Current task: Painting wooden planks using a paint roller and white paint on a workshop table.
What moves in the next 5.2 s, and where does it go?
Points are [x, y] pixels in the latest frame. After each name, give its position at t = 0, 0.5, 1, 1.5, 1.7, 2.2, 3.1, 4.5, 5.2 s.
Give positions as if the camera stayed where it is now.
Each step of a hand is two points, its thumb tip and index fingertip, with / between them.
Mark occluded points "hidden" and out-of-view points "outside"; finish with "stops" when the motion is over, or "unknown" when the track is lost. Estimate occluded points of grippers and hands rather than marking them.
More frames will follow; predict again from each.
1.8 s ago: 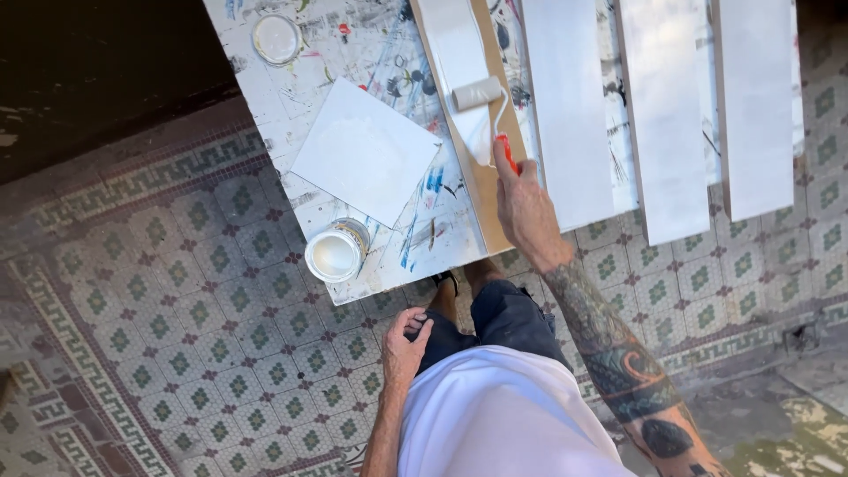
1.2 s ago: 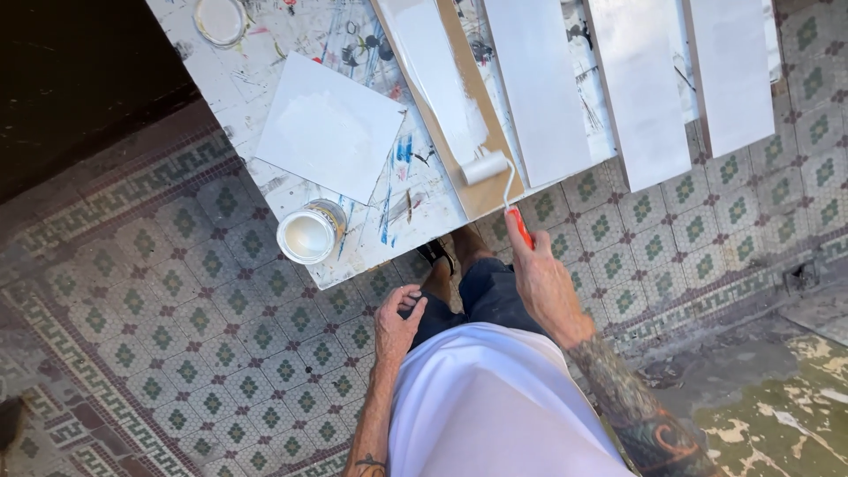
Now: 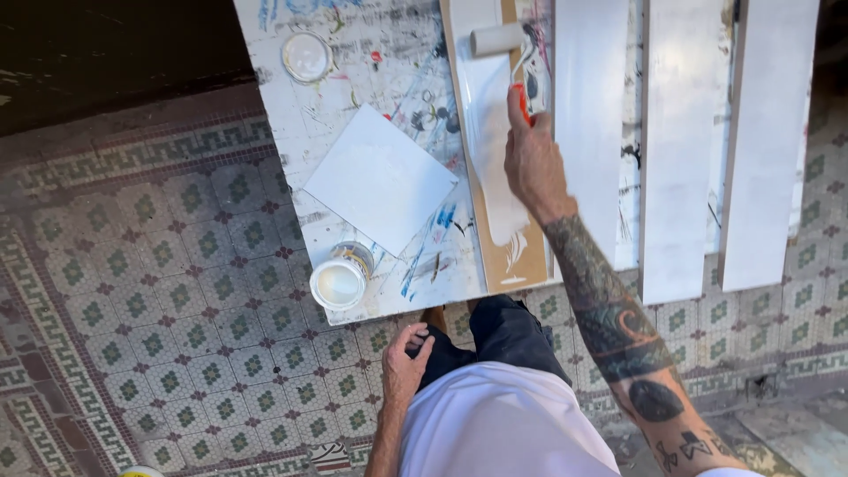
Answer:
small paint roller with red handle: [517, 85] outside [498, 71] [521, 132] [535, 158] [548, 287] [523, 186] [528, 239] [514, 28]
left hand: [430, 339]/[427, 327] [436, 337]/[432, 326] [434, 343]/[431, 331] [431, 351]/[428, 339] [430, 355]/[428, 342] [435, 358]/[431, 346] [428, 365]/[422, 353] [419, 375]/[415, 361] [419, 363]/[416, 349]
right hand: [511, 131]/[517, 89] [489, 39]/[487, 0] [504, 117]/[498, 75] [539, 170]/[522, 136] [551, 195]/[537, 158] [560, 331]/[543, 295] [533, 227]/[519, 197] [521, 275]/[520, 241] [507, 70]/[508, 35]

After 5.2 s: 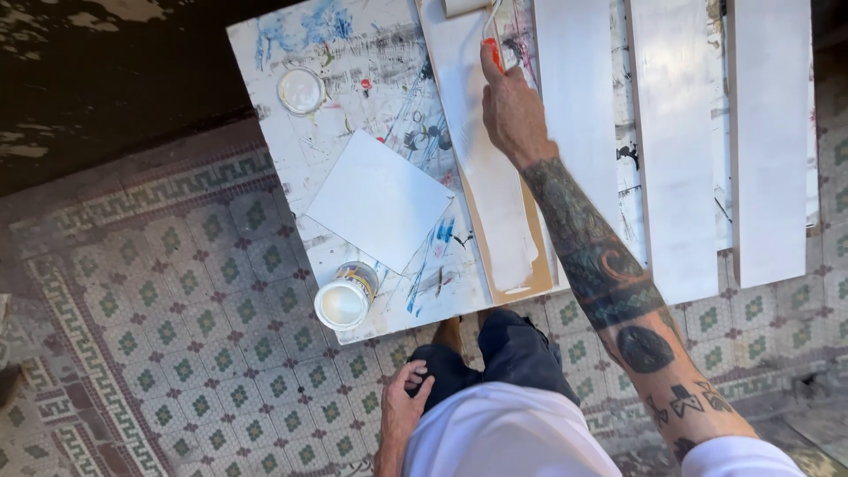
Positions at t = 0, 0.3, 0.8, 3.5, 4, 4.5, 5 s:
small paint roller with red handle: [489, 42] [511, 140] [501, 79] hidden hidden hidden [496, 3]
left hand: [429, 376]/[425, 362] [427, 371]/[423, 356] [435, 366]/[429, 353] [459, 377]/[449, 367] [460, 374]/[449, 363] [455, 365]/[445, 357] [445, 372]/[436, 360]
right hand: [486, 84]/[484, 50] [509, 181]/[510, 141] [501, 125]/[497, 80] unknown

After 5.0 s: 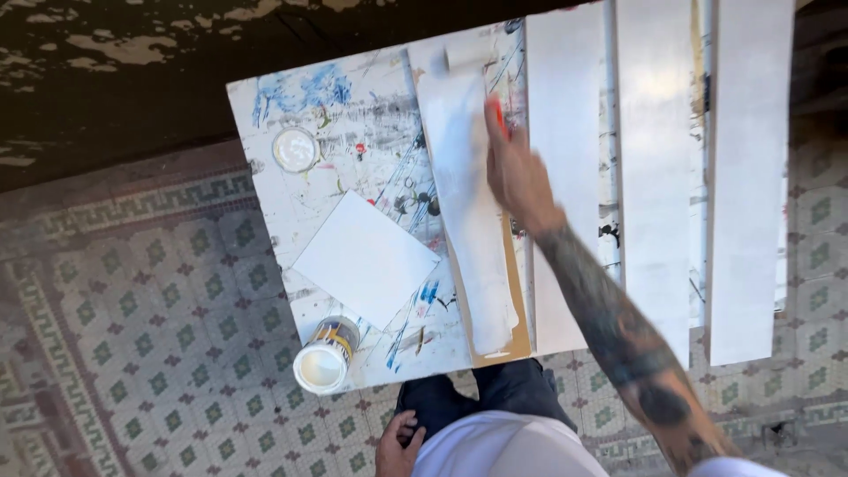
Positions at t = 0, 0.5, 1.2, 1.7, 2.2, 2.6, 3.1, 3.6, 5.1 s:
small paint roller with red handle: [493, 99] [490, 87] [481, 100] [461, 89] [452, 163] [449, 201] [444, 163] [459, 196] [491, 360]
left hand: [422, 426]/[414, 412] [409, 436]/[403, 422] [411, 443]/[404, 428] [410, 440]/[403, 427] [407, 441]/[402, 428] [405, 444]/[399, 430] [397, 447]/[393, 433] [388, 456]/[385, 439] [384, 468]/[382, 448]
right hand: [492, 145]/[491, 104] [489, 133]/[488, 97] [482, 145]/[479, 106] [463, 141]/[461, 101] [457, 206]/[450, 165] [454, 239]/[447, 195] [449, 202]/[444, 159] [461, 239]/[458, 199] [487, 395]/[492, 357]

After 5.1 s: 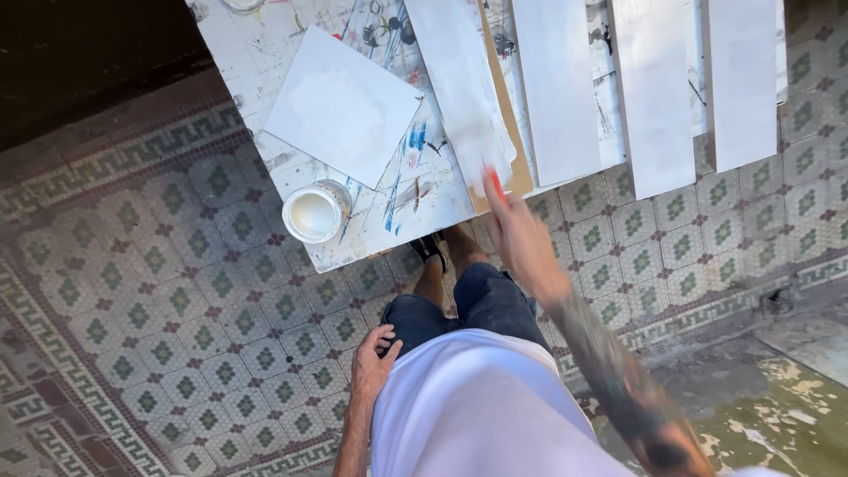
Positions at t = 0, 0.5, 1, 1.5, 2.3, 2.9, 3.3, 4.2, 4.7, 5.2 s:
small paint roller with red handle: [489, 170] [489, 179] [578, 211] [565, 185] [587, 169] [558, 244] [547, 234] [557, 238] [555, 236] [547, 210]
left hand: [399, 342]/[393, 327] [407, 343]/[399, 329] [464, 320]/[456, 312] [484, 329]/[472, 322] [485, 330]/[472, 323] [452, 320]/[442, 311] [414, 325]/[405, 314] stops
right hand: [490, 210]/[489, 166] [501, 226]/[487, 188] [616, 245]/[584, 219] [612, 188]/[568, 187] [646, 167]/[591, 177] [566, 286]/[555, 249] [547, 272]/[542, 231] [560, 277]/[553, 237] [558, 275]/[554, 235] [548, 248]/[541, 207]

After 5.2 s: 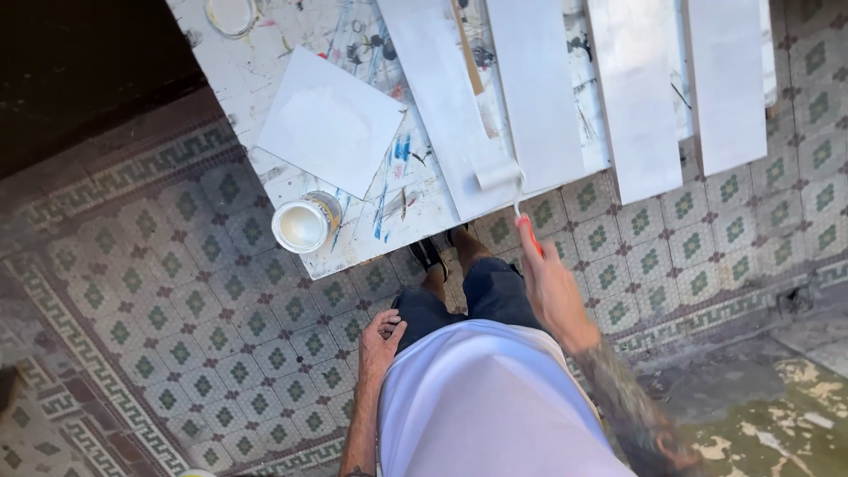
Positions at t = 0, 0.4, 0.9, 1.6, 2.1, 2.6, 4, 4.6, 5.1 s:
small paint roller with red handle: [522, 219] [480, 74] [486, 99] [479, 83] [508, 187] outside outside outside [434, 59]
right hand: [524, 255]/[516, 215] [487, 131]/[480, 90] [489, 141]/[486, 95] [481, 127]/[480, 84] [508, 222]/[506, 181] [451, 7]/outside outside outside [439, 100]/[434, 54]

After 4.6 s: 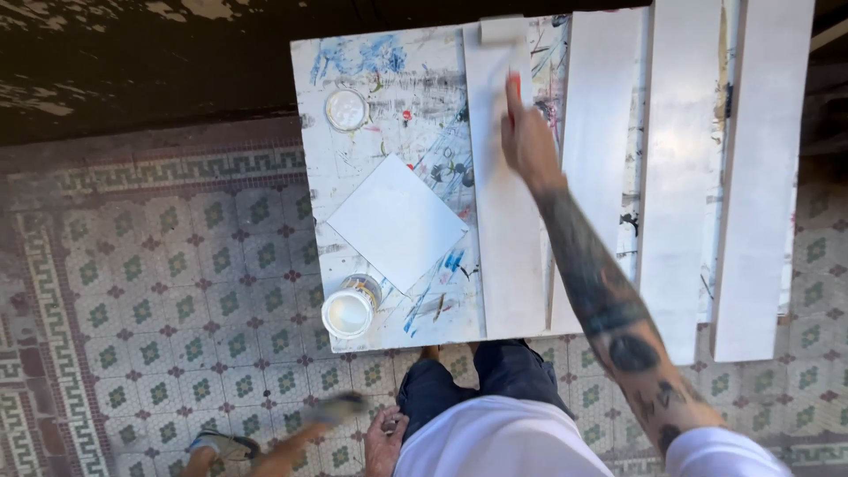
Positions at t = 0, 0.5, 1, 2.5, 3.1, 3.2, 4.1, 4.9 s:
small paint roller with red handle: [513, 76] [513, 206] [496, 105] [512, 346] [497, 66] [497, 80] [532, 273] [546, 225]
left hand: [403, 412]/[399, 405] [399, 409]/[394, 402] [386, 420]/[382, 412] [371, 422]/[369, 412] [378, 453]/[372, 447] [377, 448]/[372, 443] [378, 421]/[374, 412] [393, 422]/[390, 412]
right hand: [509, 115]/[512, 76] [507, 240]/[513, 202] [492, 143]/[497, 107] [502, 382]/[511, 344] [495, 100]/[491, 71] [498, 120]/[495, 85] [526, 309]/[535, 272] [542, 263]/[549, 224]

